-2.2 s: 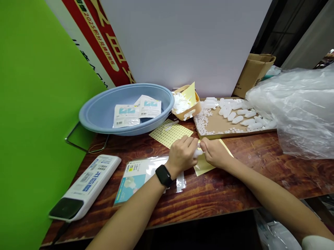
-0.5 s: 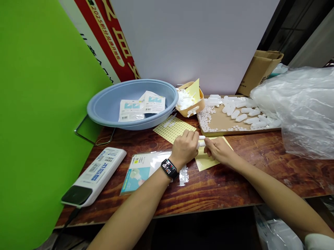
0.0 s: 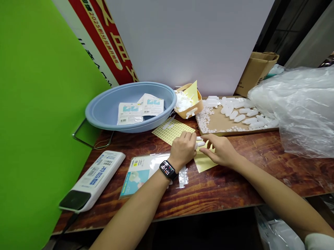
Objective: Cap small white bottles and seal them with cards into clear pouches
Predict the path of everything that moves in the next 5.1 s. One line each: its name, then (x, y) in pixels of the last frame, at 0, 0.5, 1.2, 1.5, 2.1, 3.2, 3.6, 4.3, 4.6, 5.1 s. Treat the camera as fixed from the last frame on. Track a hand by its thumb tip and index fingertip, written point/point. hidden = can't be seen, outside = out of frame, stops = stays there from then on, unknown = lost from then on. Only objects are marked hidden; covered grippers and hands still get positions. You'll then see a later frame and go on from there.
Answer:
bunch of small white bottles: (199, 142) (198, 142) (200, 143) (202, 142) (185, 138) (181, 139) (172, 130) (181, 129) (179, 131) (182, 133)
plain yellow backing sheet: (210, 156) (210, 156) (210, 156) (210, 156) (210, 156) (210, 156) (210, 156) (210, 154) (215, 156) (219, 126)
left hand: (192, 142)/(194, 141) (191, 142)/(193, 141) (194, 145)/(196, 144) (197, 140)/(198, 138) (185, 130)/(193, 131) (183, 129)/(191, 135) (183, 135)/(180, 133) (181, 137)/(184, 128) (186, 135)/(181, 137) (186, 137)/(185, 136)
right hand: (199, 146)/(201, 148) (202, 144)/(204, 152) (199, 148)/(203, 150) (199, 144)/(204, 155) (216, 121)/(213, 136) (206, 138)/(205, 141) (201, 151)/(199, 152) (200, 172)/(199, 153) (209, 169)/(204, 155) (225, 124)/(225, 117)

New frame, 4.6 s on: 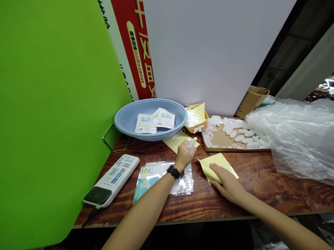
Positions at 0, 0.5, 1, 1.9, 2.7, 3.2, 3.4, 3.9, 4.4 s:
bunch of small white bottles: (191, 144) (193, 146) (195, 148) (194, 146) (222, 134) (219, 132) stops
plain yellow backing sheet: (218, 169) (223, 142) (196, 113) (195, 116) stops
yellow sheet of dot stickers: (178, 142) (178, 142) (178, 142) (178, 142) (178, 142) (184, 143) (189, 142) (191, 144) (186, 143)
left hand: (195, 148)/(191, 149) (194, 150)/(193, 148) (192, 152)/(194, 150) (201, 145)/(203, 145) (193, 152)/(187, 149) (189, 153)/(189, 153) (191, 152)/(192, 153) (195, 149)/(193, 153) (190, 150)/(185, 145)
right hand: (212, 180)/(207, 167) (228, 141)/(227, 136) (199, 109)/(199, 103) (198, 154)/(196, 139) (216, 141)/(218, 139) (213, 141)/(212, 136) (207, 148)/(203, 139) (204, 154)/(200, 153) (201, 152)/(196, 152)

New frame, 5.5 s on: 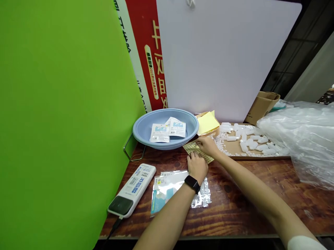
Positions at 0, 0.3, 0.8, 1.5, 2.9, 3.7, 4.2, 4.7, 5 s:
small sticker sheet scrap: (194, 145) (205, 119) hidden hidden hidden hidden hidden hidden hidden
left hand: (203, 159)/(199, 156) (203, 159)/(199, 155) (204, 157)/(202, 152) (170, 172)/(167, 169) unknown
right hand: (199, 143)/(195, 143) (211, 118)/(206, 118) (206, 124)/(206, 123) (205, 231)/(198, 205) (268, 199)/(269, 184) (259, 192)/(261, 178) (243, 187)/(248, 176) (265, 202)/(266, 188) (275, 208)/(272, 188)

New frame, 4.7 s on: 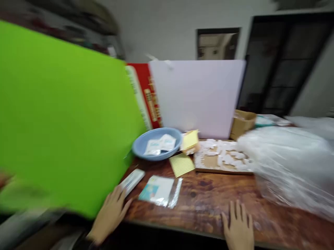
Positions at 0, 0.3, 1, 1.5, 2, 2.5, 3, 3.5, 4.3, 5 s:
white power bank: (131, 181) (131, 181) (118, 191) (119, 191) (118, 193) (118, 191) (115, 192) stops

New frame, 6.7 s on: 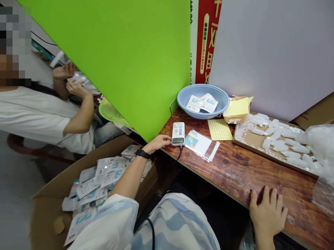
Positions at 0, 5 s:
white power bank: (178, 133) outside
left hand: (174, 143)/(174, 143) outside

